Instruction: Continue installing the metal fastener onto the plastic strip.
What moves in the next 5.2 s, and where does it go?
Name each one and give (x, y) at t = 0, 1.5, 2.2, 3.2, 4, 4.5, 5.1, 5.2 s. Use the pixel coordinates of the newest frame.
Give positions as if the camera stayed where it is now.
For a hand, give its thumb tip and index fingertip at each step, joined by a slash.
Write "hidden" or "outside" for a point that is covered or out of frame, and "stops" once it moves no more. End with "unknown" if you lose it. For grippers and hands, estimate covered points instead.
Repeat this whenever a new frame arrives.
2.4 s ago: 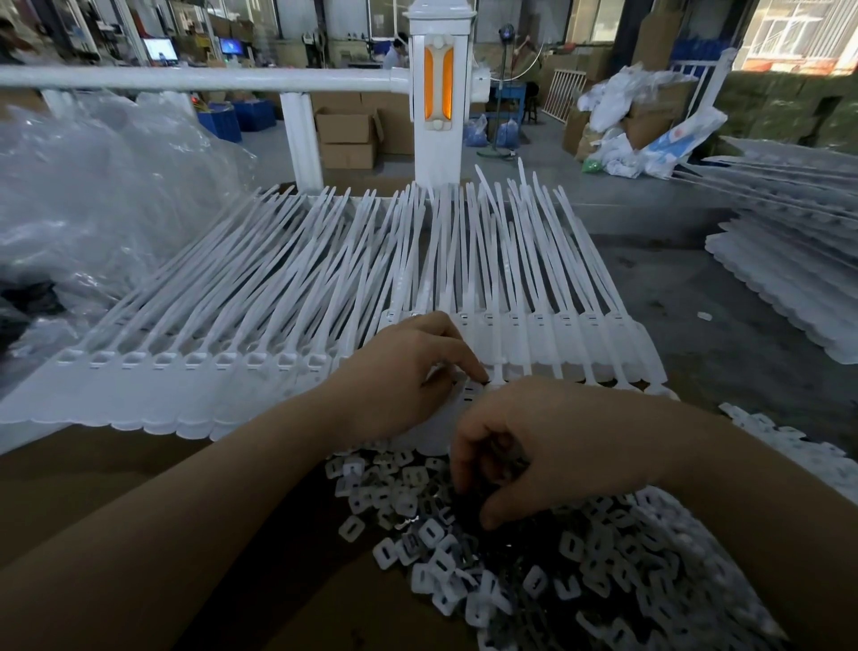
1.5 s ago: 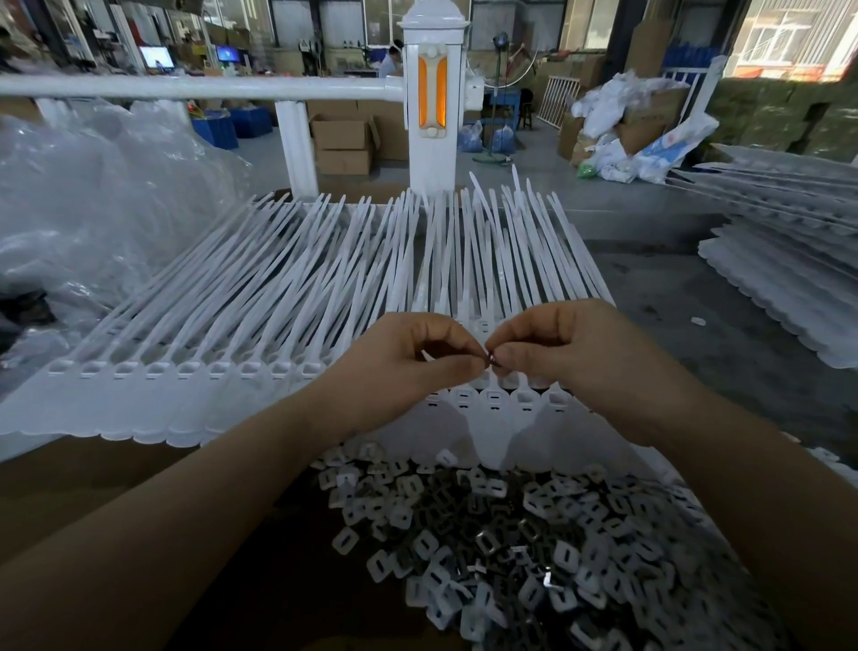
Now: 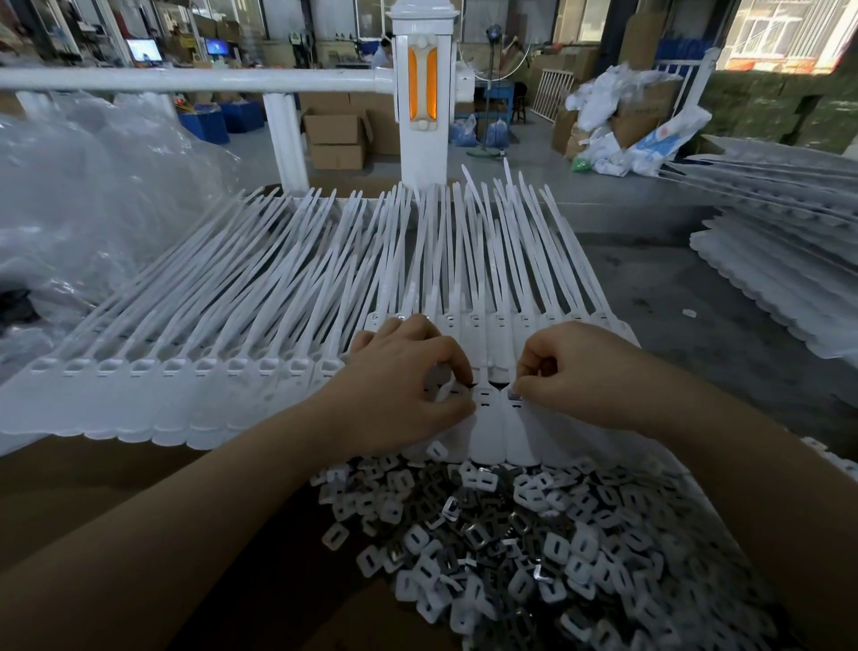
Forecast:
small metal fastener: (513, 393) (486, 363) (493, 352) hidden hidden hidden hidden hidden
left hand: (477, 399)/(476, 382) (478, 359)/(471, 358) (490, 355)/(491, 362) (523, 384)/(510, 387) (519, 392)/(511, 381) (512, 380)/(501, 386) stops
right hand: (507, 382)/(516, 391) (483, 348)/(482, 369) (492, 340)/(490, 353) (515, 311)/(510, 319) (500, 384)/(496, 383) (453, 537)/(422, 510) (456, 514)/(444, 504) (458, 507)/(452, 503)

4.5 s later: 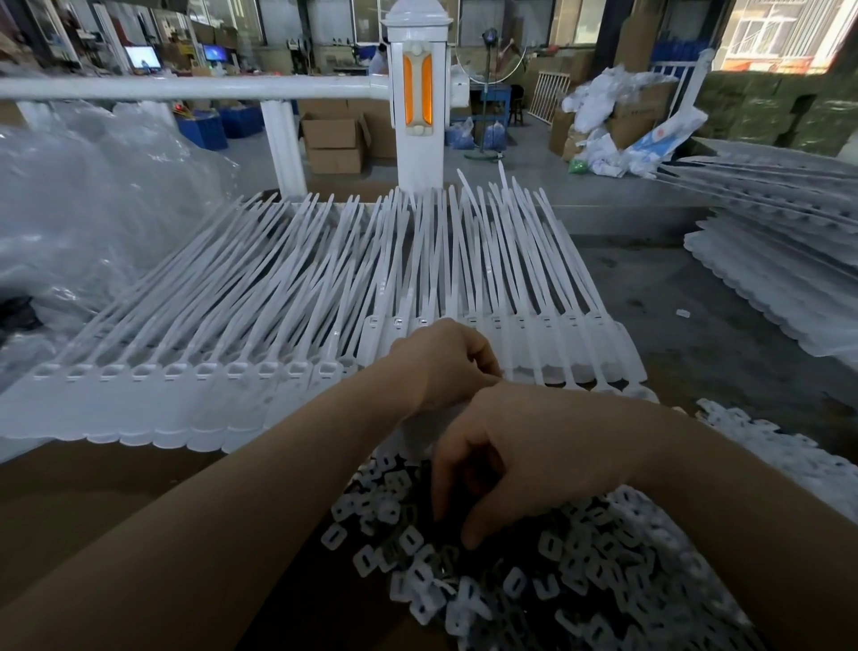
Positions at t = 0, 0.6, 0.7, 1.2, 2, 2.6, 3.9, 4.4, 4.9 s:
small metal fastener: hidden hidden hidden (513, 370) (502, 371) (502, 347) hidden hidden hidden
left hand: (509, 382)/(497, 387) (502, 380)/(500, 387) (503, 382)/(500, 387) (507, 389)/(513, 386) (505, 372)/(503, 377) (499, 344)/(493, 361) (550, 380)/(540, 389) (559, 376)/(535, 383) (537, 390)/(549, 388)
right hand: (450, 536)/(419, 510) (453, 514)/(441, 505) (455, 507)/(449, 503) (516, 374)/(517, 375) (503, 368)/(507, 366) (505, 353)/(509, 346) (534, 314)/(525, 319) stops

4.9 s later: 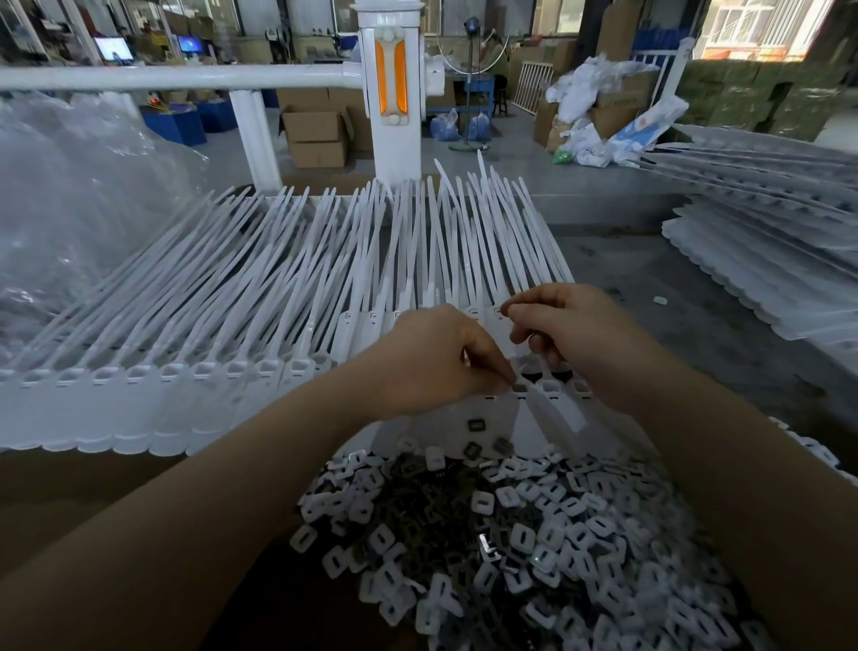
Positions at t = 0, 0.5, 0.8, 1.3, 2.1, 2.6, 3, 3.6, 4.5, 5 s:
small metal fastener: (503, 446) (503, 446) (503, 446) (503, 446) (503, 446) (503, 446) (503, 446) (503, 446) (503, 446) (497, 387)
small metal fastener: hidden hidden (443, 458) (469, 337) hidden hidden hidden hidden hidden hidden
left hand: (513, 381)/(525, 379) (439, 479)/(457, 456) (449, 467)/(465, 449) (467, 339)/(465, 337) (515, 350)/(509, 359) (524, 370)/(515, 377) (527, 373)/(512, 378) (497, 372)/(525, 380) (501, 453)/(510, 431) (518, 423)/(515, 420)

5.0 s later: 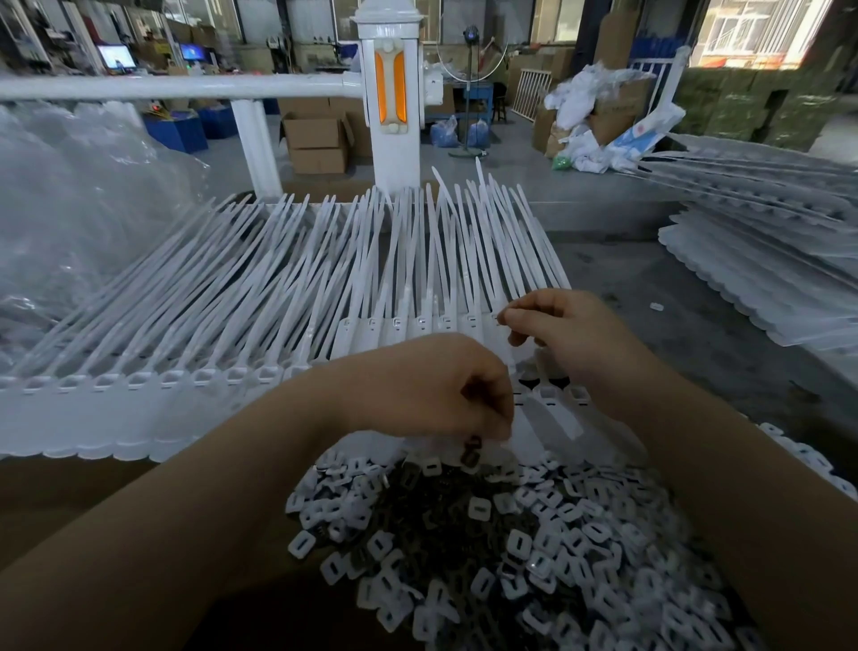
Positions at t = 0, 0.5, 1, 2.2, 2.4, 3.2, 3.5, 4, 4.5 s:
small metal fastener: (493, 394) (487, 335) (488, 336) hidden hidden hidden hidden hidden hidden
left hand: (514, 429)/(510, 427) (478, 342)/(482, 337) (479, 338)/(480, 333) (543, 359)/(541, 365) (550, 372)/(543, 381) (541, 348)/(535, 366) (551, 356)/(543, 369) (551, 364)/(533, 383) (560, 375)/(539, 371)
right hand: (504, 307)/(498, 316) (484, 320)/(482, 339) (486, 323)/(479, 334) (510, 309)/(497, 311) (515, 302)/(503, 303) (524, 305)/(511, 305) (536, 292)/(526, 294) stops

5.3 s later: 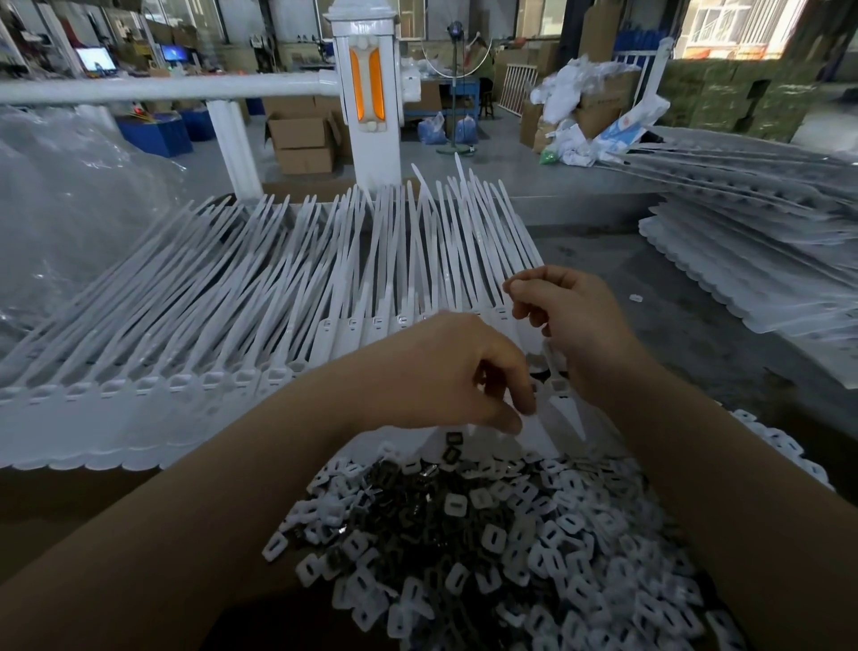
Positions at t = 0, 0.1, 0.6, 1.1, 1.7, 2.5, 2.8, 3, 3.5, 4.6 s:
small metal fastener: (454, 438) (454, 438) (454, 438) (454, 438) (454, 438) (454, 438) (454, 438) (454, 438) hidden (474, 324)
left hand: (526, 428)/(539, 411) (547, 465)/(557, 446) (563, 432)/(560, 429) (500, 338)/(496, 340) (535, 369)/(528, 372) (538, 388)/(495, 362) (524, 369)/(502, 361) (488, 423)/(497, 405) (464, 468)/(470, 452) (463, 320)/(468, 325)
right hand: (513, 285)/(501, 287) (512, 286)/(501, 287) (512, 287)/(501, 288) (528, 279)/(519, 285) (523, 284)/(513, 290) (522, 286)/(511, 289) (524, 283)/(514, 287) (527, 282)/(516, 287) (521, 285)/(511, 289) (475, 319)/(473, 333)

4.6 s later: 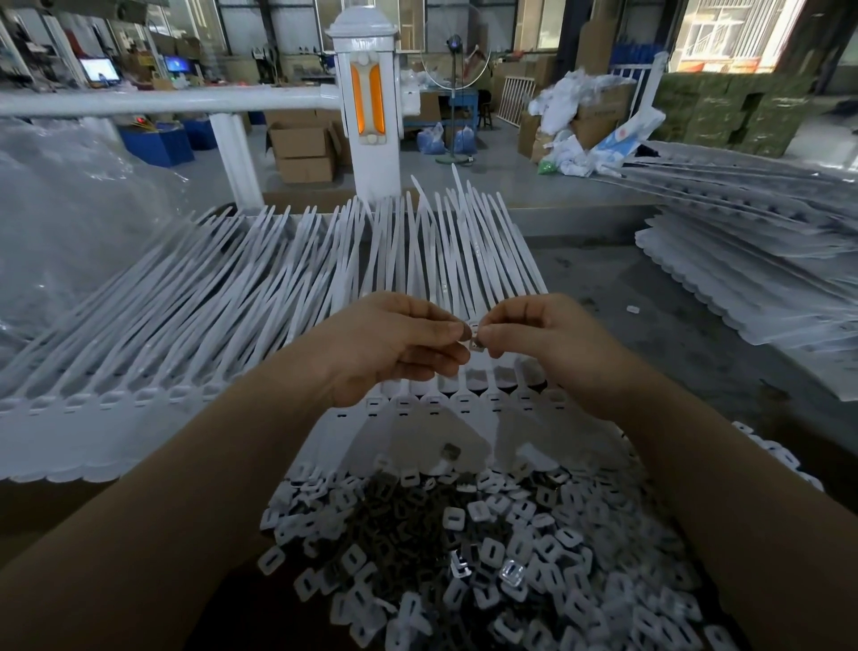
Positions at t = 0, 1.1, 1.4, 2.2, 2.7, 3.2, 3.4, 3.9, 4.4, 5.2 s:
small metal fastener: (450, 452) (450, 452) (450, 452) (450, 452) (450, 452) hidden hidden hidden (492, 334) (494, 342)
left hand: (462, 332)/(467, 336) (561, 365)/(543, 390) (562, 378)/(542, 388) (564, 384)/(564, 381) (540, 393)/(567, 384) (470, 465)/(476, 434) (459, 472)/(465, 446) (482, 347)/(483, 348) (481, 333)/(481, 335) (479, 344)/(479, 353)
right hand: (473, 330)/(471, 345) (525, 284)/(519, 300) (528, 285)/(518, 295) (529, 285)/(519, 295) (535, 280)/(525, 291) (537, 280)/(526, 291) (537, 281)/(528, 292) (514, 288)/(509, 297) (486, 333)/(485, 338) (481, 337)/(483, 347)

